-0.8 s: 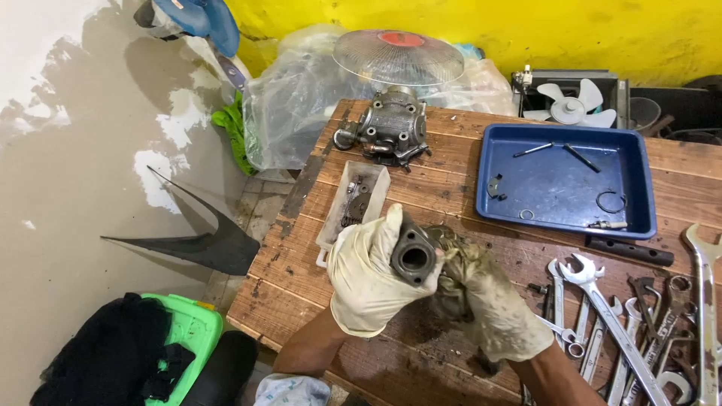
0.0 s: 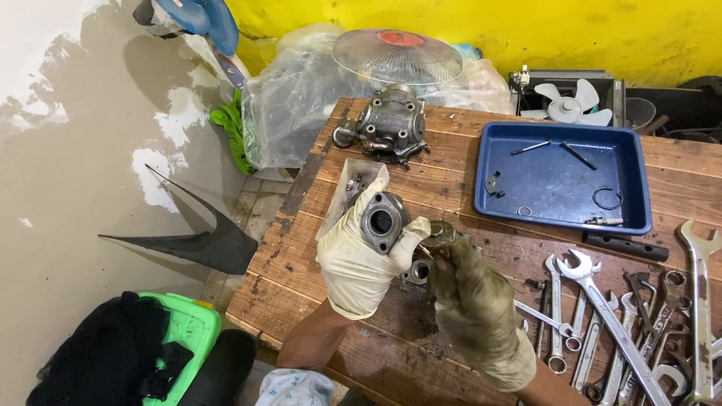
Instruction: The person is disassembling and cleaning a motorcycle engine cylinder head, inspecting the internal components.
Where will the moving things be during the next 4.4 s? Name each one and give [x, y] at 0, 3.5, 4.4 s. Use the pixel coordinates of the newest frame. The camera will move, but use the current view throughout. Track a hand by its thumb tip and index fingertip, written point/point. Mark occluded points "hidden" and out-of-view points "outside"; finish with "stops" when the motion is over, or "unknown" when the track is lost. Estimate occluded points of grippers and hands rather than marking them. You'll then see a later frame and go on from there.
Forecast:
grey metal intake manifold with oval flange: [384, 223] [468, 284] [453, 280]
thin metal cleaning wire: [425, 249] [524, 213] [497, 222]
left hand: [409, 211]/[366, 179] [479, 284]/[465, 229] [465, 282]/[459, 230]
right hand: [453, 257]/[447, 288] [553, 234]/[547, 231] [536, 250]/[532, 235]

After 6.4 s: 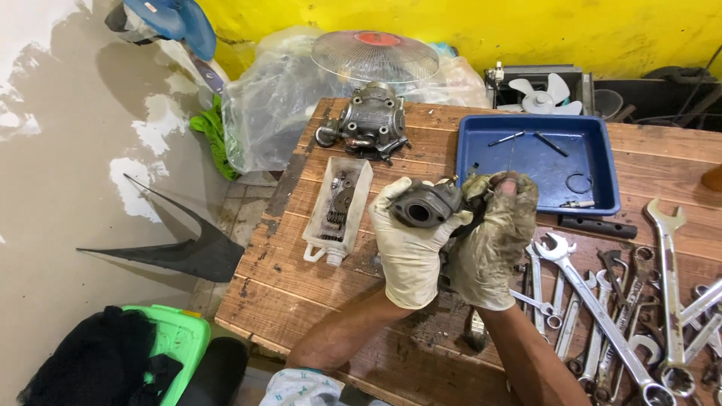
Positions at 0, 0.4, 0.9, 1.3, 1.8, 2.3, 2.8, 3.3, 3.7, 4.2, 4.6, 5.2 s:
grey metal intake manifold with oval flange: [426, 204] [426, 215] [424, 224] [414, 227] [389, 213] [389, 203] [396, 204] [404, 207] [403, 207] [403, 208] [405, 209] [397, 202]
thin metal cleaning wire: [510, 158] hidden hidden hidden hidden [408, 221] [408, 220] [416, 221] [417, 221] [421, 223] [422, 224] [467, 228]
left hand: [481, 221]/[406, 180] [475, 225]/[399, 189] [474, 226]/[392, 199] [468, 221]/[389, 202] [437, 206]/[367, 197] [419, 195]/[361, 190] [411, 196]/[370, 185] [419, 201]/[386, 185] [418, 201]/[384, 185] [422, 205]/[381, 188] [423, 199]/[388, 190] [415, 206]/[384, 158]
right hand: [490, 179]/[474, 183] [484, 180]/[471, 189] [473, 182]/[466, 191] [471, 182]/[458, 190] [507, 229]/[489, 219] [436, 247]/[440, 252] [425, 235]/[433, 249] [420, 231]/[413, 239] [435, 224]/[434, 233] [425, 241]/[436, 217] [427, 234]/[424, 228] [552, 263]/[532, 244]

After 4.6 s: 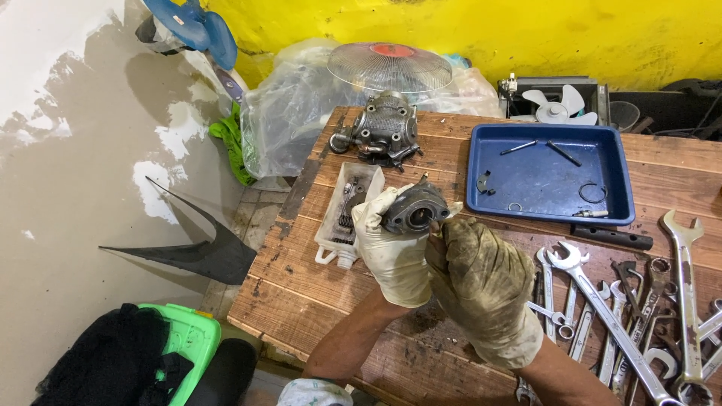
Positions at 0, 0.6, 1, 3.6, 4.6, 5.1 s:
grey metal intake manifold with oval flange: [415, 210] [407, 202] [416, 211] [433, 375] [399, 246] [398, 237]
thin metal cleaning wire: [431, 223] [474, 224] [480, 223] [519, 255] [452, 277] [447, 252]
left hand: [432, 201]/[399, 191] [424, 206]/[396, 160] [403, 208]/[422, 161] [435, 384]/[475, 362] [395, 247]/[406, 205] [414, 254]/[415, 214]
right hand: [436, 233]/[433, 227] [557, 260]/[537, 241] [518, 234]/[521, 241] [623, 367]/[598, 339] [484, 286]/[487, 280] [468, 269]/[464, 276]

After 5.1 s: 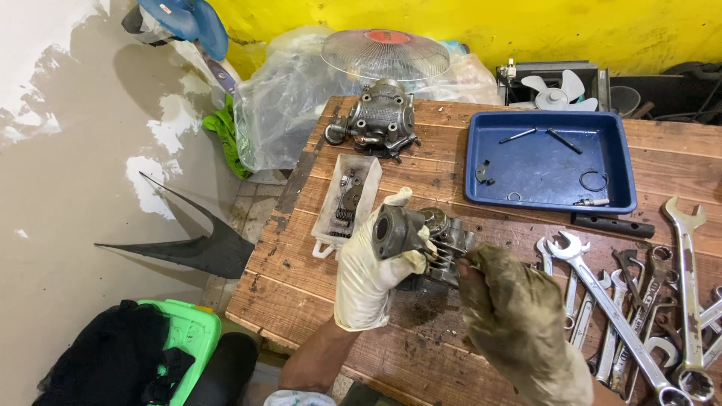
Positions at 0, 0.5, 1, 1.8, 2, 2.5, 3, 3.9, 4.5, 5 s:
grey metal intake manifold with oval flange: [398, 233] [394, 230] [399, 217] [369, 230] [370, 230] [377, 228] [394, 237] [409, 220] [360, 202] [403, 226]
thin metal cleaning wire: [449, 247] [444, 240] [437, 247] [425, 259] [426, 257] [426, 241] hidden hidden hidden [457, 290]
left hand: [415, 250]/[416, 208] [425, 234]/[398, 192] [429, 219]/[404, 181] [377, 222]/[380, 192] [379, 217]/[382, 195] [394, 228]/[385, 186] [424, 233]/[395, 198] [433, 226]/[416, 189] [374, 195]/[360, 164] [421, 230]/[418, 200]
right hand: [471, 264]/[467, 272] [469, 246]/[460, 244] [466, 258]/[460, 238] [455, 289]/[454, 269] [450, 281]/[448, 265] [460, 279]/[446, 253] [454, 252]/[453, 258] [457, 262]/[468, 248] [482, 309]/[499, 289] [510, 302]/[483, 296]

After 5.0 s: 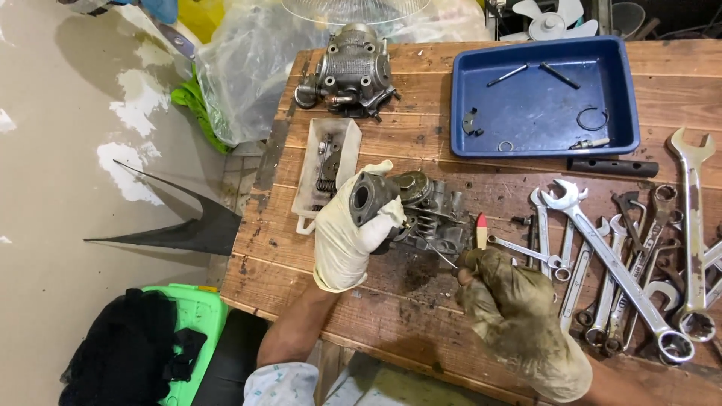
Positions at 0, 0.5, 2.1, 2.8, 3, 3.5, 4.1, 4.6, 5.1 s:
grey metal intake manifold with oval flange: [373, 203] [377, 204] [363, 180] [386, 176] [414, 202] [446, 225] [470, 185] [439, 189] [433, 183]
thin metal cleaning wire: [444, 258] [435, 250] hidden hidden hidden [491, 209] stops
left hand: [394, 205]/[388, 171] [400, 212]/[394, 180] [378, 170]/[367, 141] [413, 185]/[388, 136] [447, 222]/[411, 151] [445, 247]/[443, 189] [421, 226]/[391, 160] [423, 213]/[406, 148] [420, 209]/[400, 160]
right hand: [501, 265]/[472, 262] [496, 255]/[463, 252] [578, 191]/[576, 190] [482, 210]/[486, 196] [479, 234]/[462, 192] [427, 249]/[438, 189] [470, 214]/[499, 155] [442, 224]/[469, 160] [453, 209]/[463, 145]

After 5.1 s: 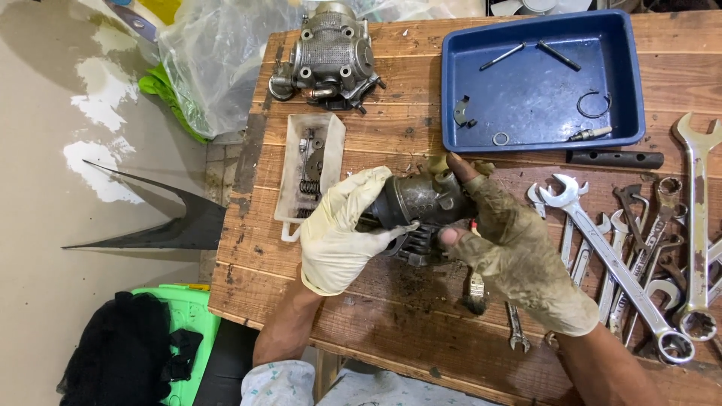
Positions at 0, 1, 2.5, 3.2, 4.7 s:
grey metal intake manifold with oval flange: [422, 202] [416, 216] [416, 219] [383, 246] [378, 243]
left hand: [409, 226]/[385, 175] [405, 239]/[381, 186] [410, 253]/[394, 183] [375, 252]/[365, 198] [373, 245]/[371, 208]
right hand: [446, 237]/[454, 160] [436, 238]/[451, 186] [434, 241]/[449, 185] [358, 286]/[409, 228] [415, 240]/[394, 215]

